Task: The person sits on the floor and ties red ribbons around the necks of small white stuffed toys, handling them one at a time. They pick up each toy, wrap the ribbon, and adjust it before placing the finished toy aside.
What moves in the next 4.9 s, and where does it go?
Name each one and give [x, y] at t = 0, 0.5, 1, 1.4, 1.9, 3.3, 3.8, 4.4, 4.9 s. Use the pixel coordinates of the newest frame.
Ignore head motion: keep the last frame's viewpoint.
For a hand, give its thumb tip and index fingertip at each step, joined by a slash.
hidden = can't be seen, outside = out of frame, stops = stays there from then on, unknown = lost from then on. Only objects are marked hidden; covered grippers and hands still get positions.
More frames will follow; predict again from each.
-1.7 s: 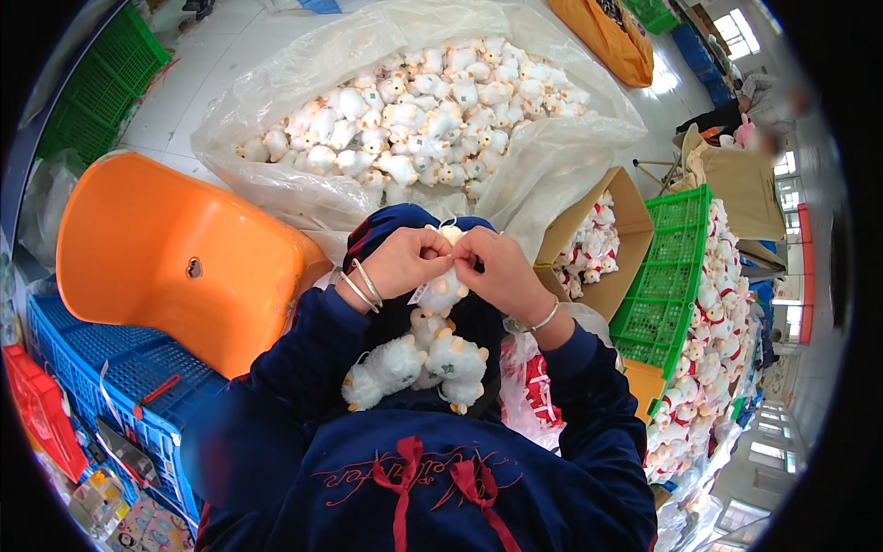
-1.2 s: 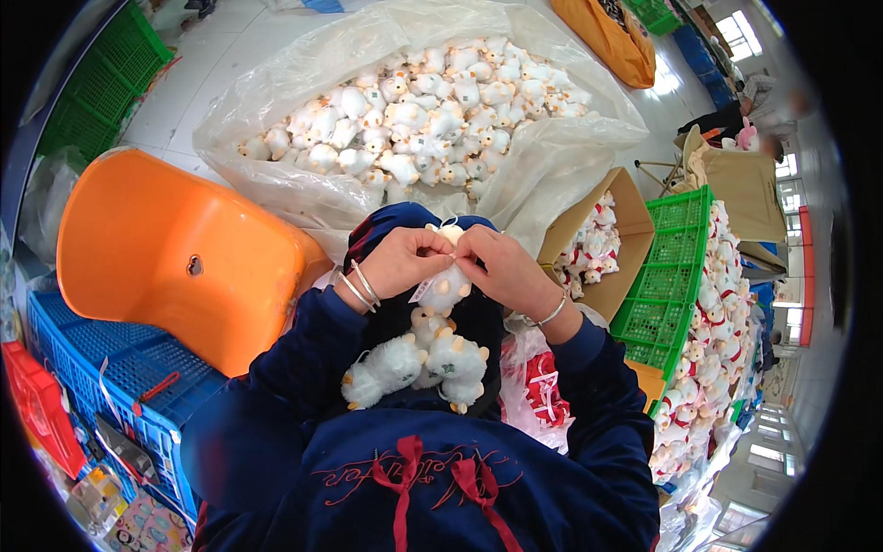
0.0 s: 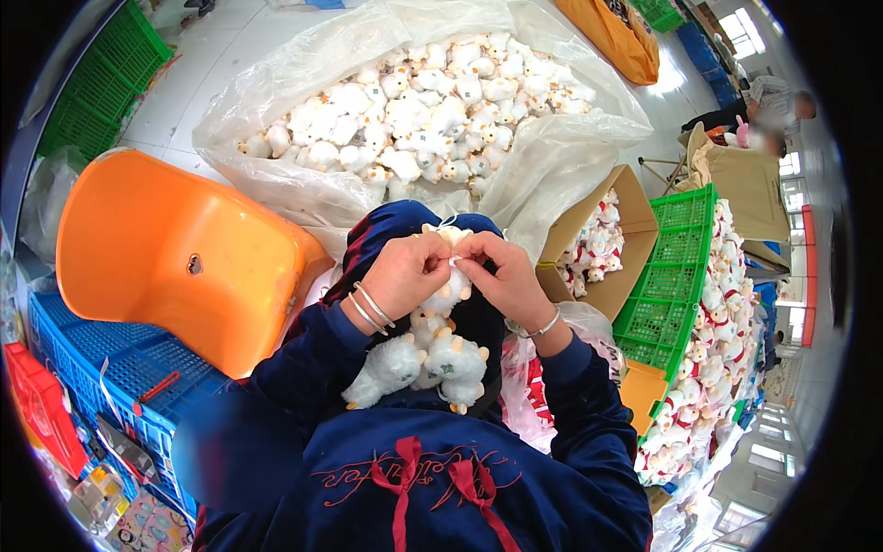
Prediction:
right hand: [460, 263]/[461, 256] [461, 263]/[461, 249] [470, 264]/[465, 255] [461, 264]/[457, 249] [463, 259]/[457, 249] [475, 260]/[457, 239] [467, 261]/[465, 255] [450, 264]/[449, 255] [451, 261]/[453, 251]

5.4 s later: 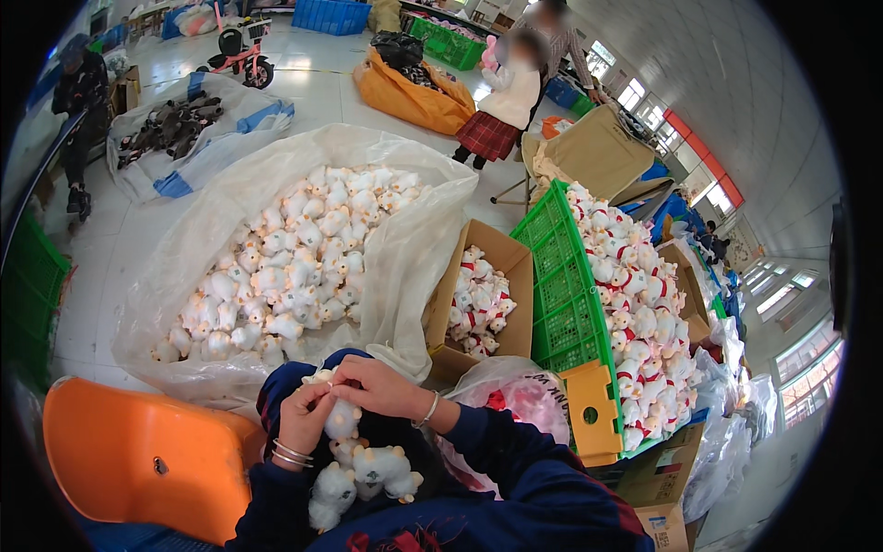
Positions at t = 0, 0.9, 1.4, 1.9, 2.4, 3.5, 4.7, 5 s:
pale pink ribbon: [331, 388] [337, 388] [341, 387] [346, 385] [351, 385] [347, 386] [339, 389] [337, 389]
right hand: [336, 392]/[341, 387] [346, 395]/[347, 388] [357, 384]/[357, 383] [372, 373]/[376, 379] [400, 329]/[389, 338] [351, 385]/[345, 372] [346, 394]/[342, 390] [343, 389]/[346, 390]

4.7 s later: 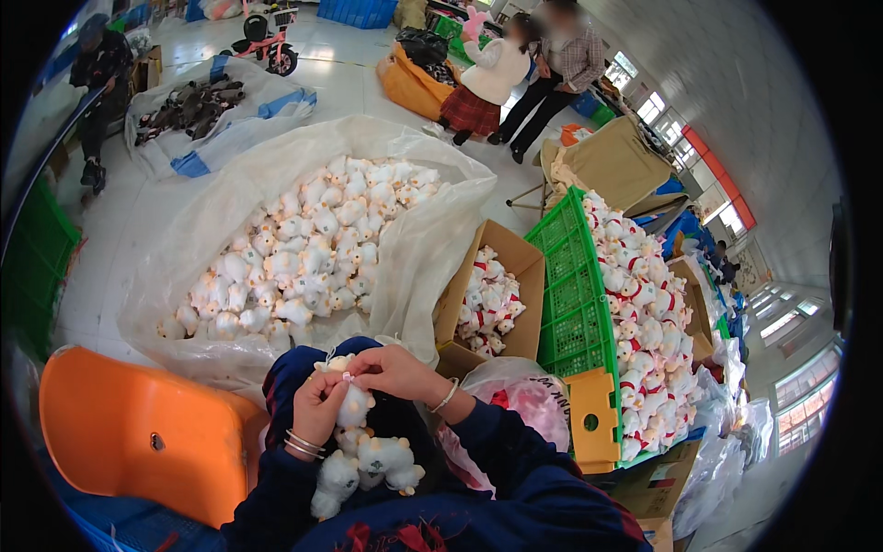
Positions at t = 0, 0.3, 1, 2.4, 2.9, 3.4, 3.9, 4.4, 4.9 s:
right hand: [354, 382]/[350, 378] [351, 377]/[354, 378] [344, 369]/[355, 369] [362, 381]/[366, 377] [364, 384]/[364, 379] [366, 385]/[366, 378] [366, 385]/[366, 378] [367, 386]/[366, 380] [396, 363]/[394, 368]

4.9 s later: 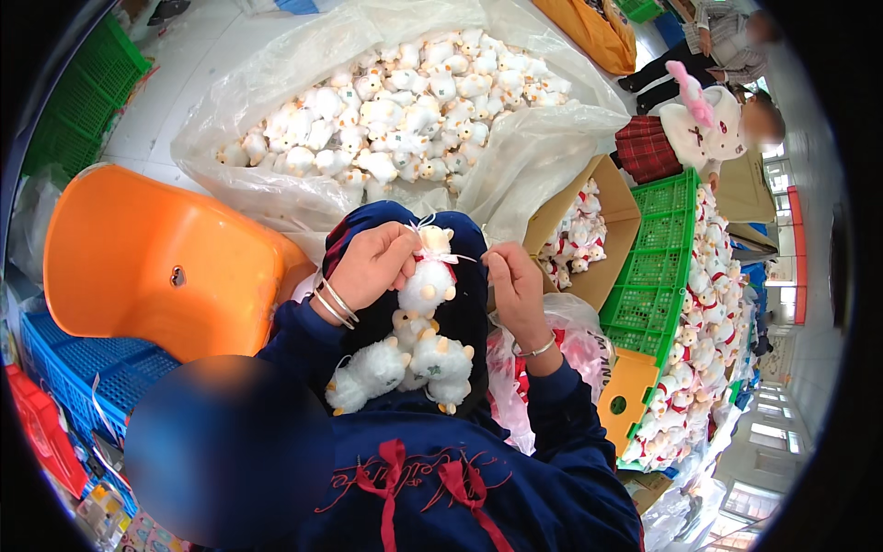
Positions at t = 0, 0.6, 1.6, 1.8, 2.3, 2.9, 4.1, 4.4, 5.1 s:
left hand: [418, 246]/[415, 256] [417, 257]/[411, 259] [422, 274]/[405, 267] [423, 275]/[412, 276] [427, 278]/[423, 273] [412, 269]/[409, 265] [417, 260]/[410, 256] [417, 255]/[412, 254] [415, 251]/[412, 257]
right hand: [489, 258]/[483, 262] [461, 235]/[453, 245] [442, 248]/[445, 247] [443, 261]/[443, 256] [437, 267]/[439, 264] [423, 246]/[430, 245] [433, 265]/[434, 263] [439, 256]/[438, 266] [463, 249]/[459, 262]

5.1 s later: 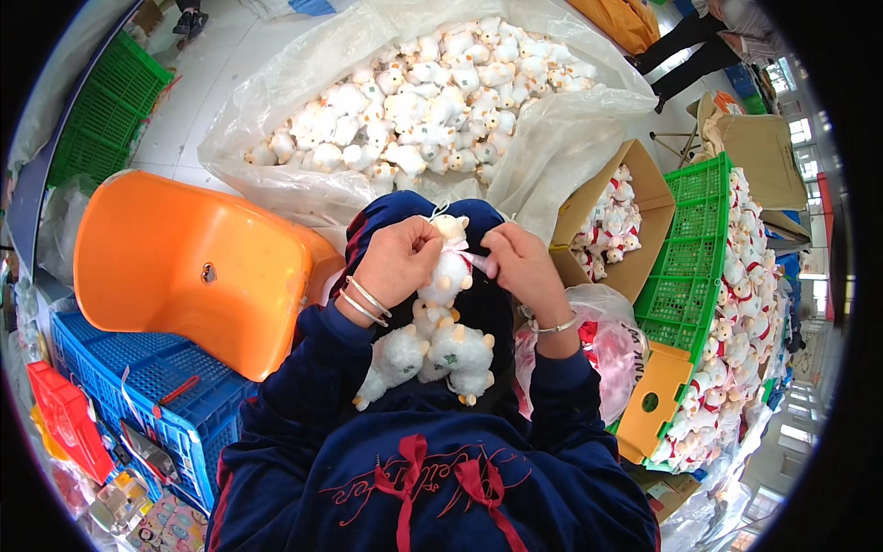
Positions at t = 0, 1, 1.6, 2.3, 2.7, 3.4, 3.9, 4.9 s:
right hand: [489, 239]/[486, 252] [469, 255]/[472, 252] [471, 255]/[475, 256] [464, 258]/[470, 257] [468, 255]/[472, 257] [461, 242]/[468, 252] [471, 242]/[470, 259] [463, 258]/[465, 259]

